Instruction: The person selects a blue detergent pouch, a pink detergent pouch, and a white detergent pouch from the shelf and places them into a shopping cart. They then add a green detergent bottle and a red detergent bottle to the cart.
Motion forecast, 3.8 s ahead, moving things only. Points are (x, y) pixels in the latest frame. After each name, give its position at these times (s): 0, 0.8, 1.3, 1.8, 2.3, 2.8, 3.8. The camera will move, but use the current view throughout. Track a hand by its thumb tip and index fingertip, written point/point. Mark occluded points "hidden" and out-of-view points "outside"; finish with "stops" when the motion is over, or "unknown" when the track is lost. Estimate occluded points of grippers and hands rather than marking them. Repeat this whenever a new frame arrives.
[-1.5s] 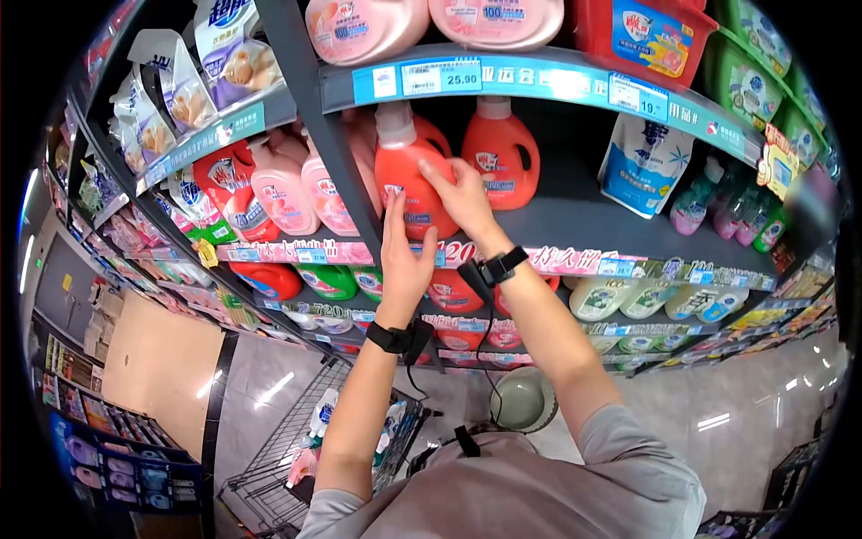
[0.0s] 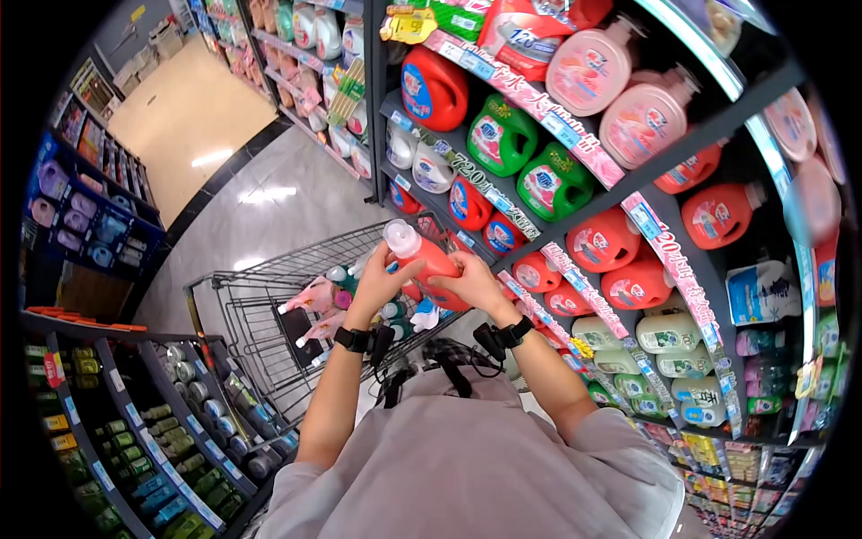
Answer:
wire shopping cart: (317, 323) (317, 323) (317, 323) (317, 323) (317, 323) (317, 323) (342, 316)
blue and white detergent pouch: (426, 315) (426, 315) (426, 315) (426, 315) (448, 301) (461, 308) (445, 305)
left hand: (422, 265)/(410, 236) (432, 243)/(424, 224) (428, 260)/(429, 249) (422, 269)/(425, 254) (437, 313)/(443, 276) (472, 323)/(472, 295) (381, 399)/(352, 370)
right hand: (431, 278)/(441, 265) (431, 257)/(437, 251) (429, 282)/(438, 273) (443, 295)/(440, 291) (446, 313)/(450, 300) (478, 323)/(481, 307) (470, 327)/(479, 291)

